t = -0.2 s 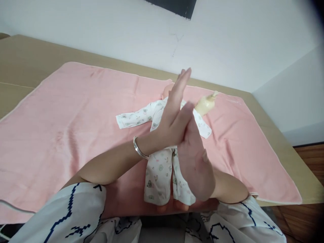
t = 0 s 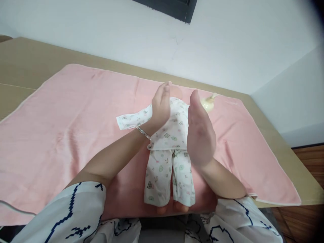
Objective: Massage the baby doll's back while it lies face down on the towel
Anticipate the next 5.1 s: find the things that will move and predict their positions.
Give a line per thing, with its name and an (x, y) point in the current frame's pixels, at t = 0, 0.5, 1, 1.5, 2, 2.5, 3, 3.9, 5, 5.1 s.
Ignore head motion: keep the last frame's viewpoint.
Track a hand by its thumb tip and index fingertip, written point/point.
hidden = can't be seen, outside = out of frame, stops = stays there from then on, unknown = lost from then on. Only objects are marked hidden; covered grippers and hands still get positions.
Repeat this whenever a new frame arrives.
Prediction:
left hand: (165, 88)/(170, 84) (162, 97)/(166, 98) (163, 99)/(167, 101) (165, 102)/(168, 102) (173, 112)/(172, 110) (171, 116)/(169, 111) (173, 110)/(168, 110) (173, 111)/(170, 105) (173, 121)/(174, 113) (172, 118)/(174, 115)
right hand: (192, 125)/(195, 94) (176, 113)/(172, 103) (169, 118)/(168, 108) (169, 120)/(166, 111) (177, 109)/(178, 104) (178, 112)/(175, 112) (178, 114)/(175, 116) (179, 110)/(177, 107) (178, 112)/(178, 105) (178, 113)/(177, 107)

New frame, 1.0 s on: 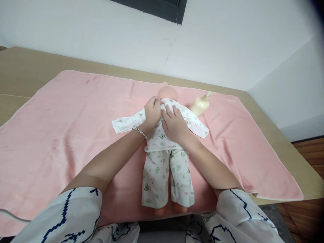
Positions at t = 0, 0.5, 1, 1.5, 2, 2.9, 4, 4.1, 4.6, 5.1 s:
left hand: (158, 100)/(162, 102) (160, 103)/(163, 103) (168, 113)/(167, 110) (167, 116)/(165, 111) (168, 111)/(164, 111) (169, 112)/(165, 106) (169, 121)/(169, 113) (168, 119)/(170, 115) (169, 123)/(169, 114) (166, 112)/(164, 107)
right hand: (165, 118)/(164, 108) (165, 121)/(161, 112) (173, 109)/(173, 104) (173, 112)/(170, 112) (173, 114)/(171, 116) (174, 110)/(172, 107) (174, 112)/(174, 105) (173, 113)/(173, 107) (174, 111)/(172, 108) (173, 116)/(169, 118)

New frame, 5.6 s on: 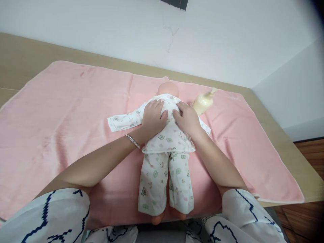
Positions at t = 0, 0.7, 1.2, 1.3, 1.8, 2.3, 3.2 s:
left hand: (166, 110)/(165, 102) (165, 107)/(166, 102) (163, 110)/(166, 104) (163, 110)/(166, 104) (180, 105)/(184, 100) (194, 86)/(206, 94) (174, 101)/(194, 108)
right hand: (175, 109)/(173, 105) (172, 114)/(167, 101) (172, 115)/(165, 110) (175, 113)/(168, 106) (224, 94)/(221, 77) (211, 98)/(202, 94) (212, 93)/(204, 95)

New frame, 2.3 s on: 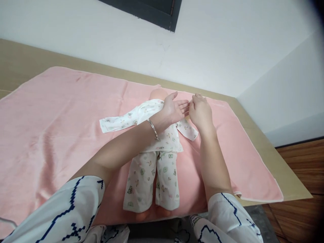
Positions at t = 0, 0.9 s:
left hand: (179, 93)/(191, 100) (158, 104)/(177, 110)

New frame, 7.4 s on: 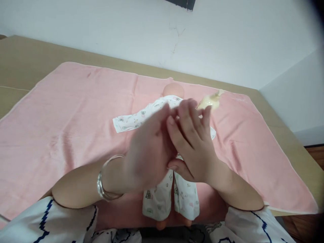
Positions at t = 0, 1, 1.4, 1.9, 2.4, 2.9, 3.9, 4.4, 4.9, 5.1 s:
baby doll in white patterned pajamas: (170, 108) (171, 142) stops
left hand: (160, 96)/(192, 94) (164, 105)/(168, 106) (164, 105)/(167, 106) (173, 112)/(175, 107) (174, 113)/(171, 104) (172, 110)/(172, 109) (173, 111)/(168, 104) (173, 113)/(171, 104) (173, 113)/(170, 105) (176, 118)/(174, 108)
right hand: (158, 171)/(158, 122) (170, 119)/(167, 108) (170, 122)/(166, 111) (180, 110)/(181, 102) (179, 114)/(177, 105) (178, 116)/(177, 108) (178, 111)/(178, 103) (178, 112)/(178, 102) (177, 118)/(176, 109) (179, 113)/(178, 104)

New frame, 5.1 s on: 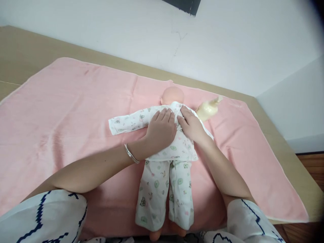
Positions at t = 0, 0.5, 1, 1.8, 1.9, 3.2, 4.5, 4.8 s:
left hand: (175, 123)/(173, 112) (174, 124)/(172, 113) (170, 116)/(168, 106) stops

